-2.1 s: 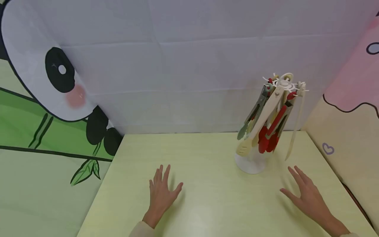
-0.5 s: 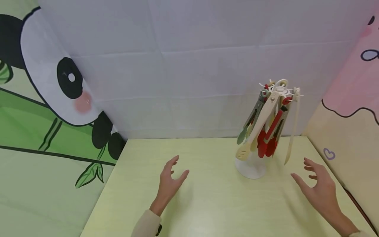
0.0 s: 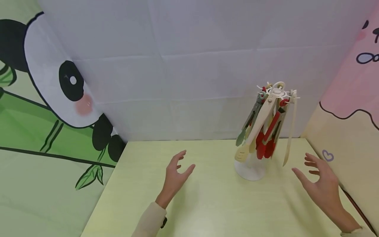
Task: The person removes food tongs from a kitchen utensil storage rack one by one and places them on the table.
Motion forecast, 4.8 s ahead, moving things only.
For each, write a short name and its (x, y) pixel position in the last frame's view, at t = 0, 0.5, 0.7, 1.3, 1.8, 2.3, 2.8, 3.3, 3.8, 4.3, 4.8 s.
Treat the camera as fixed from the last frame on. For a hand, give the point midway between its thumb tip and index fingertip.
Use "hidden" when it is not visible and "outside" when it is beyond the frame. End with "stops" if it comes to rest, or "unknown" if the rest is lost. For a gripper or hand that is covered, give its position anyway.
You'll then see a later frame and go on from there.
left hand: (185, 157) (188, 148) (189, 144) (200, 134) (212, 123) (221, 117) (231, 107) (241, 96) (249, 88) (261, 82) (272, 80)
right hand: (293, 162) (293, 156) (292, 154) (284, 149) (282, 145) (281, 142) (279, 138) (278, 135) (276, 132) (274, 129) (274, 128)

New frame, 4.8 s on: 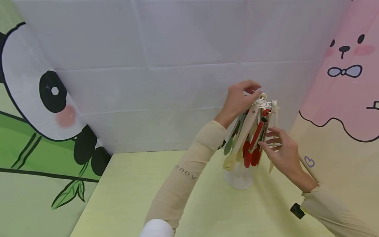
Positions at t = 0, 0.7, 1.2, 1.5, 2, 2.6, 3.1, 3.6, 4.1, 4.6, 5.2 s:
red silicone and steel tongs: (258, 139) (258, 139) (261, 139) (262, 138) (264, 138) (267, 139) (271, 139) (274, 139) (277, 139) (282, 139) (286, 142)
left hand: (255, 91) (259, 94) (258, 94) (258, 94) (261, 95) (258, 97) stops
right hand: (258, 136) (256, 135) (257, 135) (258, 134) (260, 133) (261, 132) (266, 132) (268, 132) (271, 132) (277, 129) (281, 130)

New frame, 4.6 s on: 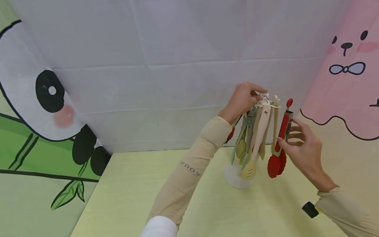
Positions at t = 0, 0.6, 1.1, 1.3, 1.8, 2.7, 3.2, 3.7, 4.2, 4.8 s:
red silicone and steel tongs: (283, 138) (286, 141) (288, 145) (287, 147) (286, 154) (285, 165) (283, 171) (282, 177) (281, 183) (277, 186)
right hand: (278, 128) (282, 130) (283, 132) (282, 134) (279, 140) (275, 148) (271, 154) (270, 159) (268, 165) (263, 171)

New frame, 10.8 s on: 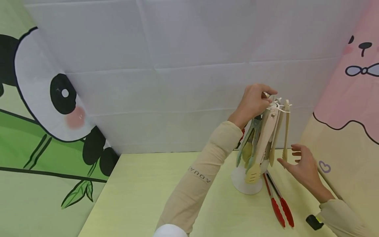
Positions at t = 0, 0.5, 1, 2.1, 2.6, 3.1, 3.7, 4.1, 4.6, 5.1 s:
beige serrated plastic tongs: (282, 134) (282, 134) (282, 134) (282, 136) (283, 137) (288, 137) (294, 139) (296, 141) (298, 145) (299, 150)
right hand: (279, 152) (277, 144) (278, 138) (276, 128) (277, 127) (281, 127) (286, 129) (289, 131) (290, 133) (291, 138)

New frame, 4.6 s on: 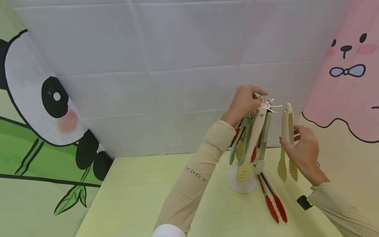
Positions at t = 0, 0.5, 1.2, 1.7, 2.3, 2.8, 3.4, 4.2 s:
beige serrated plastic tongs: (288, 142) (289, 147) (290, 152) (291, 157) (292, 161) (292, 164) (288, 168) (287, 175)
right hand: (281, 132) (281, 136) (281, 141) (282, 145) (282, 148) (282, 152) (278, 154) (276, 161)

